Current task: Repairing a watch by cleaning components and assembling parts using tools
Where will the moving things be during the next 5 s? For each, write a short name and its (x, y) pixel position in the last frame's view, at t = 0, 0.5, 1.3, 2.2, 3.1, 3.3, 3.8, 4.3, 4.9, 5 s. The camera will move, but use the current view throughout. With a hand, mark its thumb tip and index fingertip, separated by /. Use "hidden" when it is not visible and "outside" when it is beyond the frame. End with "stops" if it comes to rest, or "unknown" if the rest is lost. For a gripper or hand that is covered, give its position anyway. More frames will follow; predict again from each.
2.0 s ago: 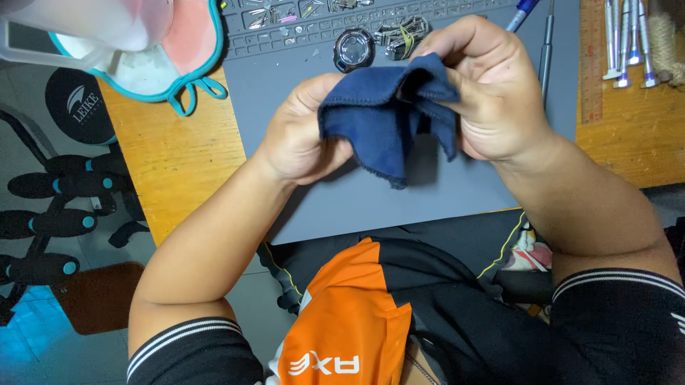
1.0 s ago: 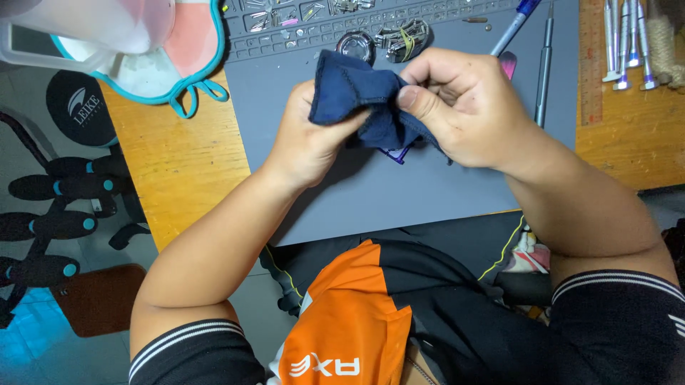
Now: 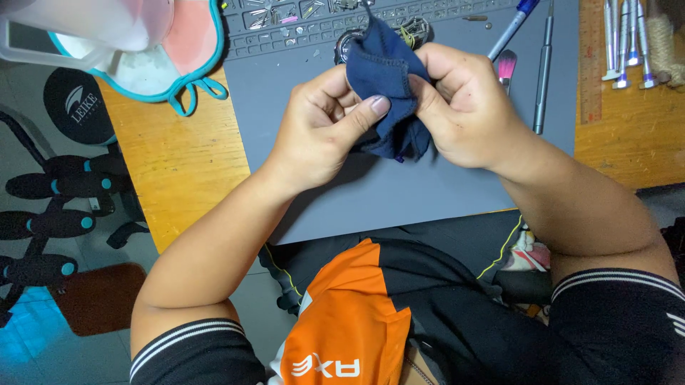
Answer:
navy blue cleaning cloth: (387, 91) (373, 81) (364, 82) (370, 100) (370, 94) (367, 98) (367, 111) (359, 97) stops
left hand: (386, 106)/(393, 81) (369, 100)/(377, 93) (372, 96)/(373, 80) (381, 104)/(363, 122) (383, 107)/(377, 103) (381, 109)/(366, 118) (376, 108)/(379, 113) (372, 100)/(368, 89) (344, 78)/(349, 103) (352, 79)/(376, 72)
right hand: (403, 79)/(402, 93) (399, 88)/(397, 102) (397, 92)/(378, 86) (401, 90)/(397, 86) (402, 96)/(393, 93) (404, 103)/(392, 94) (408, 87)/(406, 74) (402, 88)/(397, 77) (387, 112)/(382, 101) (393, 108)/(384, 99)

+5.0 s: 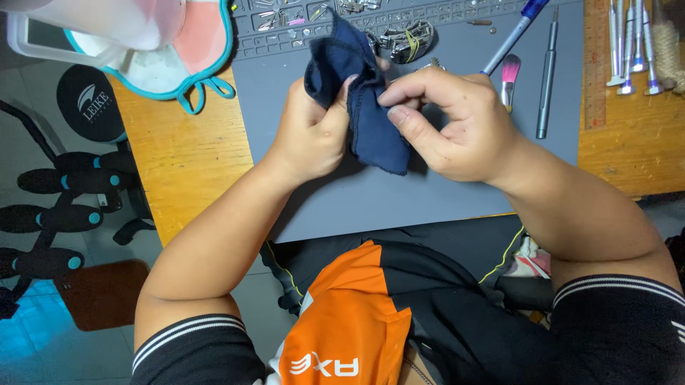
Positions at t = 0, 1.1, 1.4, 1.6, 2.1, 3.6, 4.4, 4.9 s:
navy blue cleaning cloth: (359, 96) (364, 96) (374, 85) (369, 77) (347, 80) (258, 117) stops
rectangular steel watch case back: hidden hidden hidden (394, 81) (412, 62) (471, 64) (404, 74) (403, 76)
purple rectangular watch case: (398, 150) (398, 150) (398, 150) (398, 150) (398, 150) (414, 137) (395, 76) (395, 77)
left hand: (357, 78)/(380, 72) (354, 80)/(359, 139) (381, 102)/(372, 134) (353, 106)/(382, 117) (360, 84)/(338, 82) (411, 160)/(406, 120) (401, 102)/(390, 49) (400, 105)/(389, 52)
right hand: (396, 108)/(387, 98) (434, 76)/(430, 62) (417, 93)/(415, 74) (403, 97)/(405, 73) (437, 57)/(434, 54) (496, 59)/(465, 63) (410, 69)/(414, 49) (407, 67)/(415, 48)

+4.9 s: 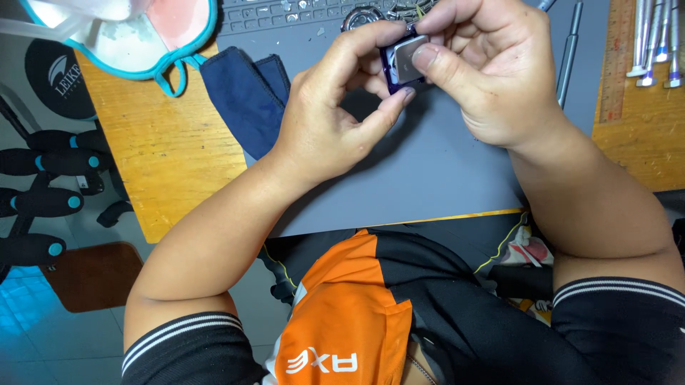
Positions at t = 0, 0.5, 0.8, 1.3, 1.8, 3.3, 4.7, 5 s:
left hand: (406, 94)/(397, 32) (405, 96)/(399, 29) (403, 96)/(396, 26) (403, 95)/(398, 26) (404, 93)/(399, 19) (399, 76)/(394, 23) (405, 84)/(403, 66) (398, 76)/(401, 68)
right hand: (415, 50)/(425, 27) (416, 55)/(423, 34) (418, 53)/(419, 37) (422, 50)/(422, 38) (414, 59)/(421, 33) (409, 76)/(422, 75) (412, 74)/(414, 70) (411, 76)/(414, 73)

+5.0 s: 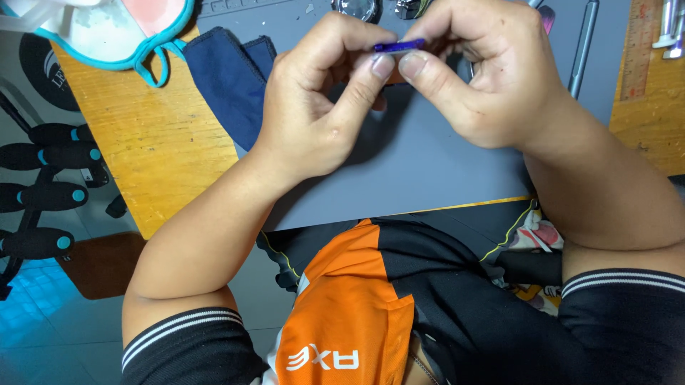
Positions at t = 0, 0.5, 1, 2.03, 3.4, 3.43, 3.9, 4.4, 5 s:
navy blue cleaning cloth: (230, 84) (230, 84) (230, 84) (230, 84) (222, 113) (229, 110) (411, 71) (407, 55) (381, 49)
rectangular steel watch case back: hidden (397, 49) (403, 35) (398, 129) stops
purple rectangular watch case: (398, 47) (399, 40) (409, 27) (398, 129) stops
silver metal watch band piece: hidden hidden hidden (403, 43) (403, 71) (404, 71) hidden hidden (436, 19)
left hand: (386, 59)/(389, 49) (383, 60)/(387, 25) (392, 63)/(381, 13) (390, 121)/(409, 103) (232, 175)/(233, 188) (233, 173)/(233, 183) (372, 82)/(390, 87) (390, 57)/(389, 19) (377, 40)/(384, 5)
right hand: (404, 57)/(407, 53) (402, 56)/(405, 18) (404, 43)/(405, 25) (438, 16)/outside (414, 56)/(412, 54) (414, 59)/(411, 60) (437, 29)/(437, 16) (441, 13)/(440, 3) (421, 30)/(429, 30)

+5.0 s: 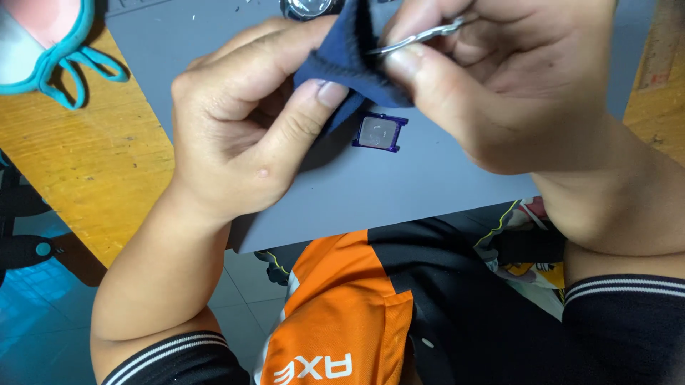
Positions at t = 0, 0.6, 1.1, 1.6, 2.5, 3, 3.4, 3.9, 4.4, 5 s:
navy blue cleaning cloth: (348, 70) (345, 72) (351, 65) (339, 102) (345, 87) (345, 77) (312, 79) (276, 40) (263, 60) (219, 70)
rectangular steel watch case back: (378, 133) (378, 133) (378, 133) (378, 133) (378, 133) (378, 133) (378, 133) (378, 133) (378, 133) (371, 93)
purple rectangular watch case: (380, 133) (380, 133) (380, 133) (380, 133) (380, 133) (380, 133) (380, 133) (380, 133) (380, 133) (368, 92)
silver metal watch band piece: (415, 37) (397, 64) (419, 90) (399, 94) (366, 102) hidden hidden hidden hidden hidden
left hand: (337, 74)/(343, 22) (329, 92)/(342, 67) (333, 114)/(330, 101) (329, 128)/(324, 131) (343, 119)/(307, 144) (332, 119)/(337, 105) (303, 108)/(311, 115) (249, 88)/(238, 101) (325, 117)/(252, 10) (357, 141)/(301, 12)
right hand: (398, 44)/(407, 48) (386, 69)/(386, 70) (398, 90)/(413, 81) (400, 78)/(388, 106) (380, 85)/(381, 76) (361, 130)/(343, 75) (368, 223)/(342, 90) (389, 84)/(393, 32) (379, 170)/(401, 111) (375, 123)/(402, 76)

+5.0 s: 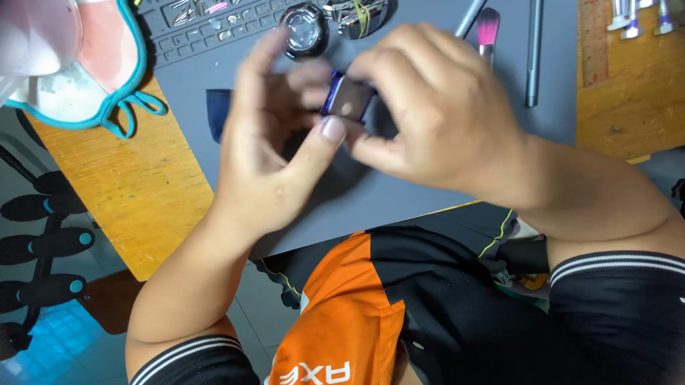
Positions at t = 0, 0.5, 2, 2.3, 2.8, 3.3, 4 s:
rectangular steel watch case back: (350, 98) (344, 107) (254, 79) (256, 79) (271, 83) (264, 86) (265, 96)
purple rectangular watch case: (348, 98) (343, 105) (262, 81) (264, 81) (276, 85) (271, 89) (271, 96)
dark gray precision screwdriver: (534, 51) (534, 51) (371, 82) (370, 84) (372, 89) (361, 99) (370, 101)
left hand: (334, 122)/(289, 37) (336, 106)/(355, 83) (248, 71)/(259, 44) (251, 71)/(263, 44) (262, 68)/(274, 34) (249, 69)/(275, 61) (252, 76)/(274, 70)
right hand: (351, 115)/(364, 75) (536, 44)/(579, 46) (424, 84)/(409, 63) (422, 82)/(409, 67) (413, 97)/(407, 65) (393, 105)/(393, 89) (391, 106)/(393, 87)

